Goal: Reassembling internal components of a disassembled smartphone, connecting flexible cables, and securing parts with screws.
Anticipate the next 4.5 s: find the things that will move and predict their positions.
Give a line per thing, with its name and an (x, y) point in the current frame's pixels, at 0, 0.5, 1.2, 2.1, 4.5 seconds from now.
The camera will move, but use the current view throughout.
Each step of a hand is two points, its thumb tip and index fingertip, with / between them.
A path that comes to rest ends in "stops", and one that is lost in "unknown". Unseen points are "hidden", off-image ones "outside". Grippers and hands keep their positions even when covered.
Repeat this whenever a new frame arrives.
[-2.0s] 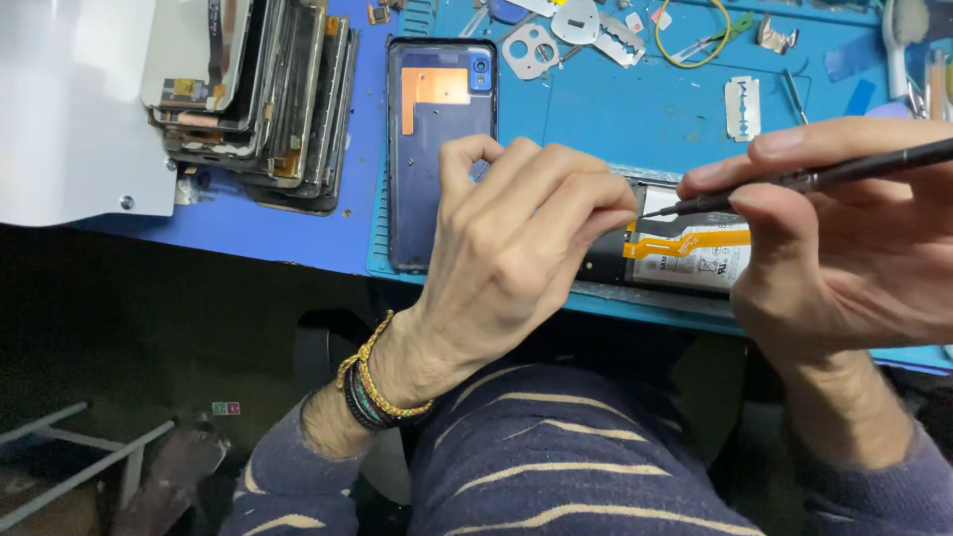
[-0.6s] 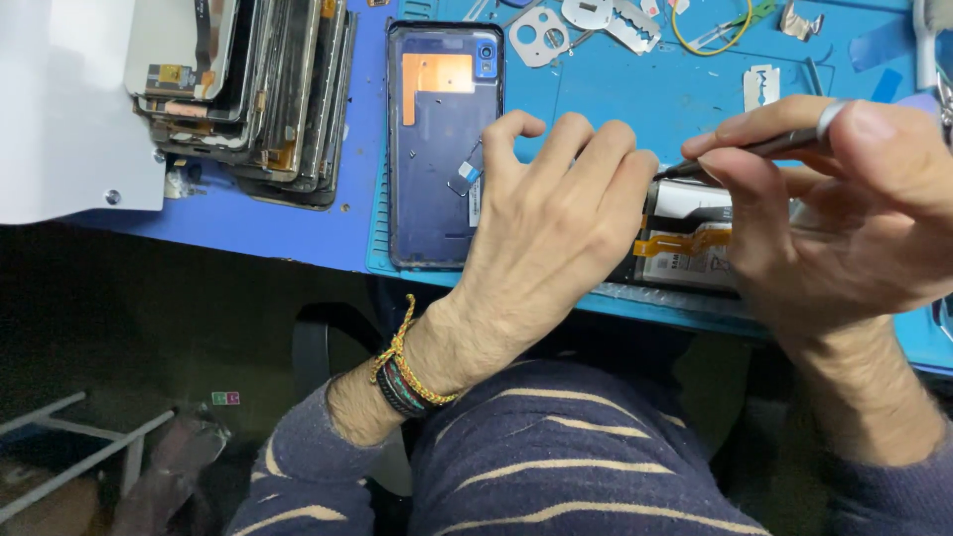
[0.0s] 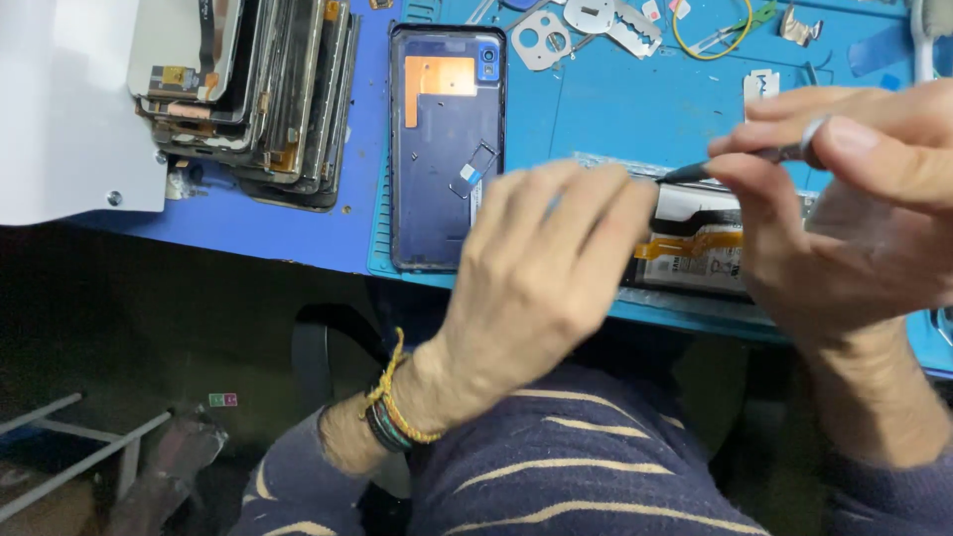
black precision screwdriver: (740, 161) (726, 130) (751, 147) (758, 152) (890, 238)
left hand: (616, 232)/(635, 181) (723, 313)/(754, 251) (724, 313)/(762, 259) (722, 312)/(760, 253) (510, 177)/(497, 189)
right hand: (764, 147)/(791, 136) (724, 151)/(827, 92) (694, 167)/(834, 100) (739, 146)/(837, 97) outside/(898, 245)

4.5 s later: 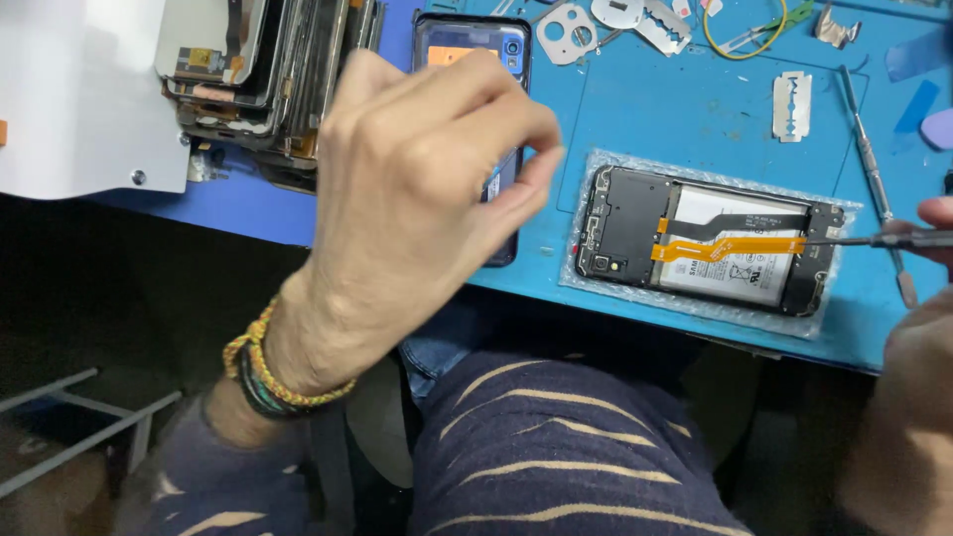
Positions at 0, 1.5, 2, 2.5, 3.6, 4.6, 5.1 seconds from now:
black precision screwdriver: (908, 240) (725, 127) (673, 135) (672, 121) (688, 111) (694, 121) (830, 200)
left hand: (533, 145)/(520, 155) (579, 179)/(588, 165) (565, 193)/(594, 165) (609, 253)/(621, 214) (726, 278)/(738, 212) (726, 285)/(743, 222) (712, 322)/(760, 265)
right hand: outside/(916, 248) (700, 127)/(734, 127) (672, 165)/(750, 107) (676, 123)/(753, 60) (662, 136)/(778, 58) (674, 138)/(692, 128) unknown

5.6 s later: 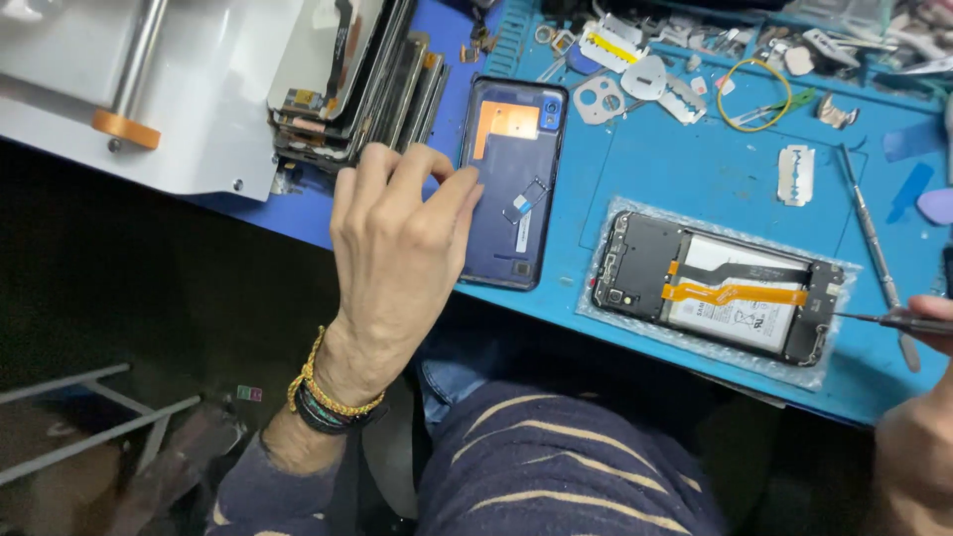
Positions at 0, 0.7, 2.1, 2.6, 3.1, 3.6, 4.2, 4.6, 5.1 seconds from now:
black precision screwdriver: (923, 323) outside (926, 297) (905, 298) (834, 278) (725, 225) (700, 247) (692, 259) (663, 257)
left hand: (477, 198)/(471, 174) (476, 195)/(478, 194) (748, 279)/(760, 263) (744, 282)/(745, 269) (721, 278)/(732, 261) (632, 256)/(639, 246) (580, 267)/(613, 249) (608, 286)/(608, 266) (587, 304)/(591, 283)
right hand: outside/(921, 327) outside (861, 288)/outside (852, 285)/outside (756, 286)/outside (728, 236)/(828, 185) (688, 239)/(732, 220) (679, 258)/(729, 230) (671, 247)/(683, 219)

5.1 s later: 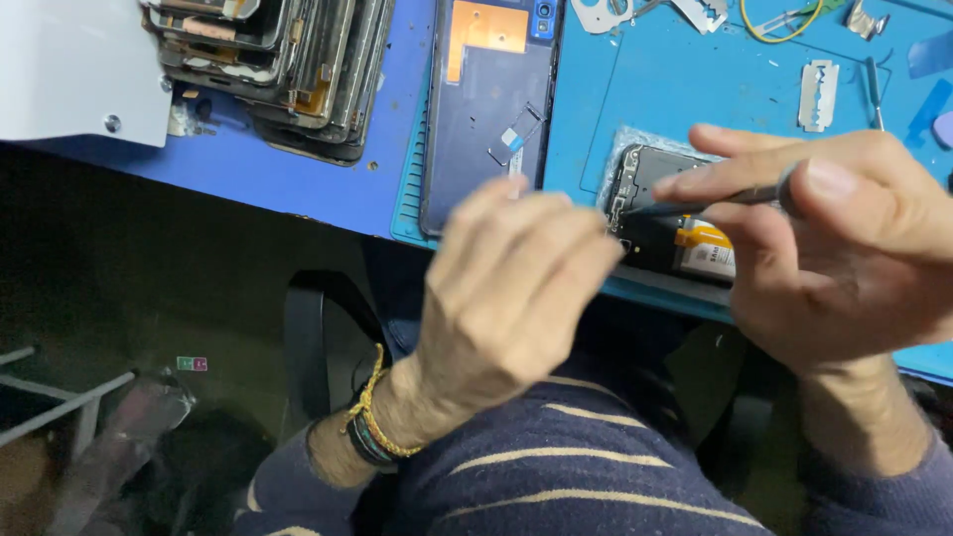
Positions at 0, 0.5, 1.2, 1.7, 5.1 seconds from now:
left hand: (601, 265)/(607, 238) (738, 312)/(752, 248) (731, 306)/(748, 254) (732, 295)/(750, 225) (600, 203)/(583, 204)
right hand: (716, 186)/(758, 150) (673, 187)/(766, 140) (684, 206)/(715, 181) (669, 201)/(725, 168) unknown

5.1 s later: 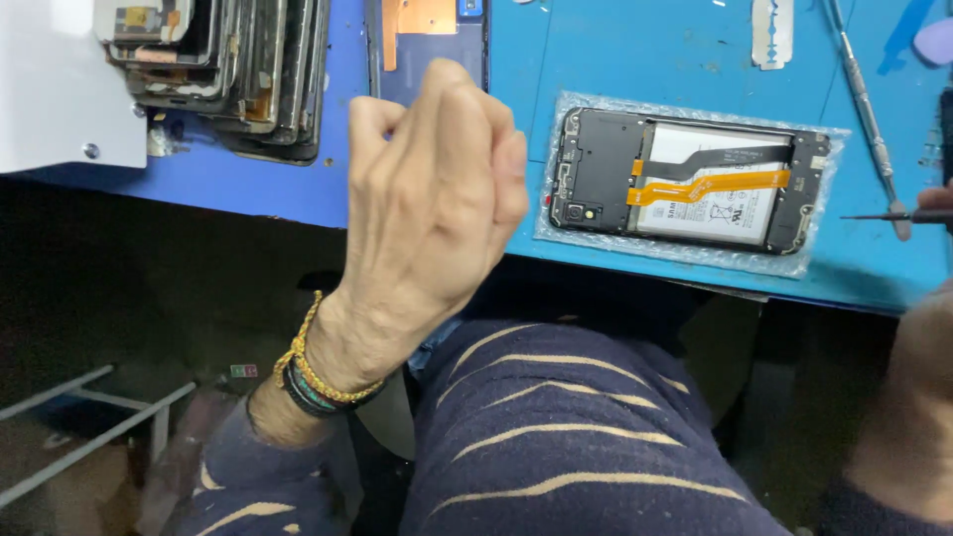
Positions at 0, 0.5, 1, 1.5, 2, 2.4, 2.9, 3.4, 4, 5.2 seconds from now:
black precision screwdriver: hidden hidden (856, 126) (733, 202) (682, 216) (649, 181) (657, 210) (668, 189) (667, 203) (899, 115)
left hand: (518, 135)/(495, 137) (650, 153)/(687, 126) (667, 163)/(657, 151) (641, 223)/(621, 209) (634, 232)/(623, 200) (649, 333)/(663, 304) (742, 241)/(767, 159) (721, 228)/(733, 167) (733, 237)/(750, 153) (704, 235)/(812, 210)

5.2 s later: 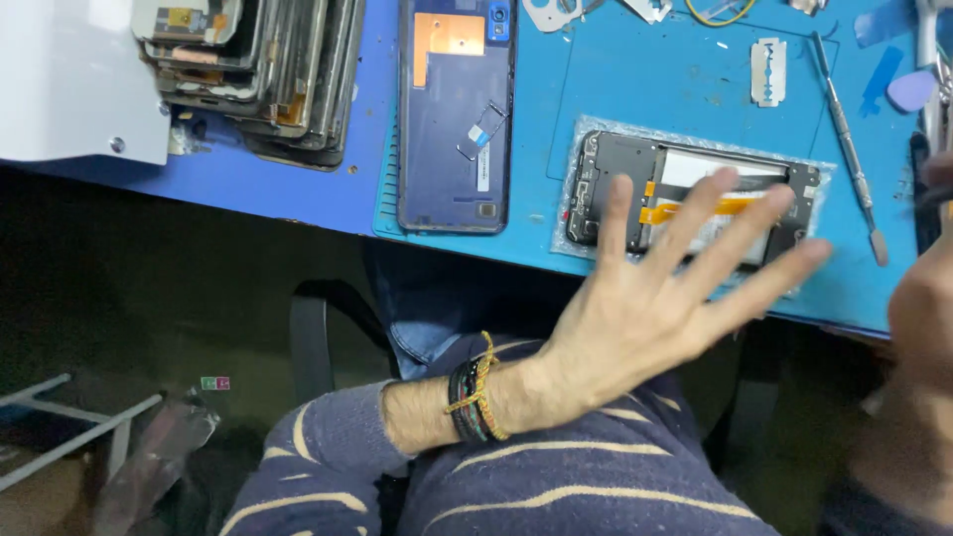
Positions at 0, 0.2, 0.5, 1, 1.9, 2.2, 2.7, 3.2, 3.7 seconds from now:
black precision screwdriver: (886, 169) (907, 161) (878, 168) (880, 169) (908, 172) outside stops
SIM card tray with blue and white sticker: (481, 132) (481, 132) (481, 132) (492, 135) (552, 82) (644, 78) (668, 32) stops
left hand: (712, 267)/(813, 249) (637, 271)/(621, 219) (485, 144)/(461, 121) (501, 147)/(465, 120) (566, 86)/(548, 59) (668, 71)/(663, 49) (512, 51)/(504, 7) (441, 89)/(358, 29) (406, 71)/(383, 88)

